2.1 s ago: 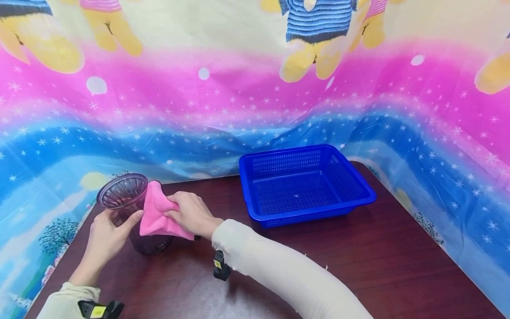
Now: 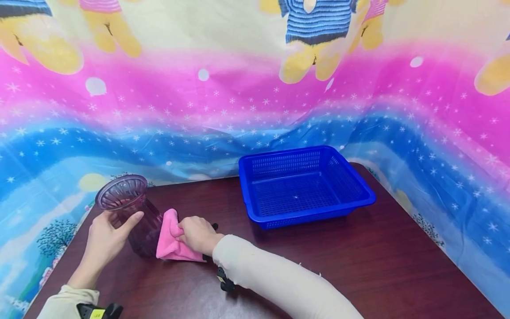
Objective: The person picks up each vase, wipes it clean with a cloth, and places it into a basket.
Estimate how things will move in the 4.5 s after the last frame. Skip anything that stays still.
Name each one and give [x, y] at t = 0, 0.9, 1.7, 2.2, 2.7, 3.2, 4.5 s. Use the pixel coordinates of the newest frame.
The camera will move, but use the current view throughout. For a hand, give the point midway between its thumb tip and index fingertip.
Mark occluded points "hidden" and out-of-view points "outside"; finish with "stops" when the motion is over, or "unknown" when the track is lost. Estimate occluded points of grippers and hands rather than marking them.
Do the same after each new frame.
pink cloth: [171, 240] [173, 242] [173, 240] [168, 235] [164, 229] [159, 221] [158, 221]
right hand: [180, 239] [182, 243] [181, 238] [179, 233] [175, 227] [170, 220] [168, 220]

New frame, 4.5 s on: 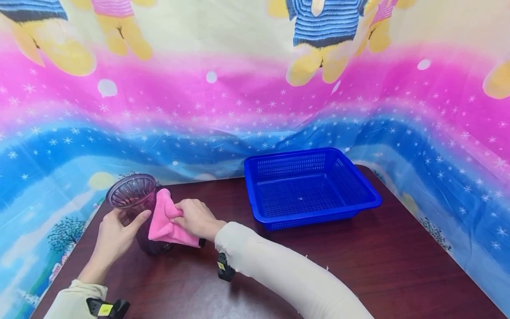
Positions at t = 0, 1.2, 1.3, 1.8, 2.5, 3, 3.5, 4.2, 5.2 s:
pink cloth: [166, 221] [175, 232] [175, 233] [178, 238] [179, 240] [180, 240] [179, 237] [173, 228] [163, 216]
right hand: [175, 220] [182, 229] [182, 231] [189, 235] [189, 240] [187, 239] [190, 236] [180, 226] [170, 212]

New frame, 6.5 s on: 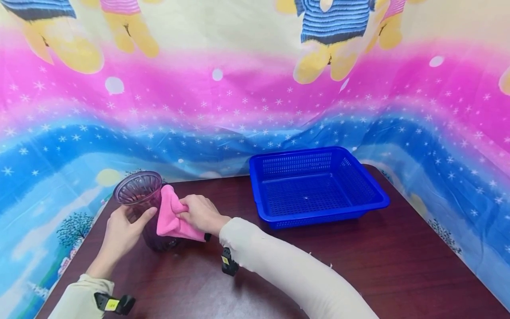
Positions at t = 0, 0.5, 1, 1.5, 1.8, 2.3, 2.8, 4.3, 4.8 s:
pink cloth: [172, 216] [177, 222] [180, 226] [182, 230] [184, 232] [186, 235] stops
right hand: [179, 215] [183, 220] [187, 225] [189, 228] [192, 230] [196, 234] stops

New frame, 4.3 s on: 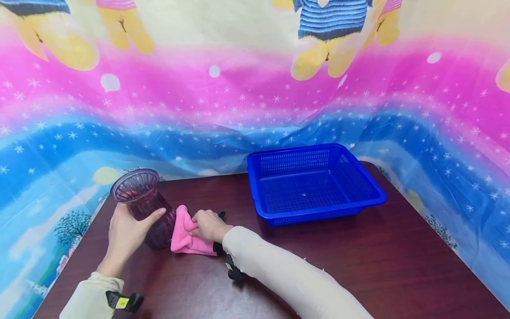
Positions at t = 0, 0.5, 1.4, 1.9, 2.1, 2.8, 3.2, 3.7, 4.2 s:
pink cloth: [185, 234] [185, 234] [186, 235] [185, 234] [185, 234] [180, 226] [177, 221] [172, 215] [169, 211]
right hand: [192, 231] [192, 233] [193, 233] [192, 233] [192, 232] [185, 220] [181, 214] [177, 209] [176, 209]

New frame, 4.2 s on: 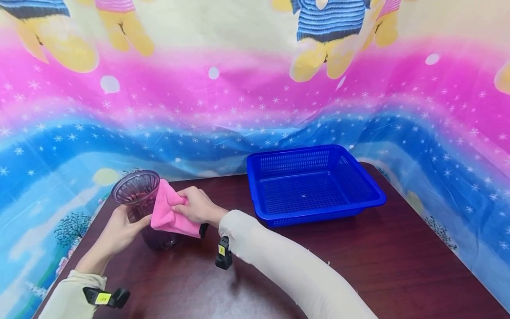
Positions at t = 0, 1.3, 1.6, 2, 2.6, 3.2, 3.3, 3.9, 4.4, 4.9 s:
pink cloth: [168, 212] [167, 211] [170, 214] [175, 220] [182, 228] [186, 234] [185, 234] [186, 233] [185, 232] [183, 227]
right hand: [176, 210] [174, 209] [175, 212] [183, 217] [190, 226] [195, 231] [195, 231] [194, 231] [193, 229] [192, 224]

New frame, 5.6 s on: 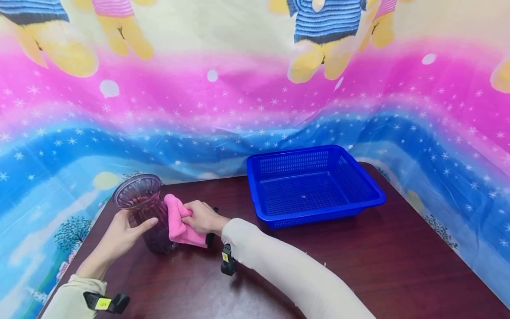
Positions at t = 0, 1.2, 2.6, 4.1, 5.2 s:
pink cloth: [179, 224] [169, 212] [171, 217] [180, 226] [187, 234]
right hand: [187, 219] [174, 209] [176, 212] [188, 223] [197, 231]

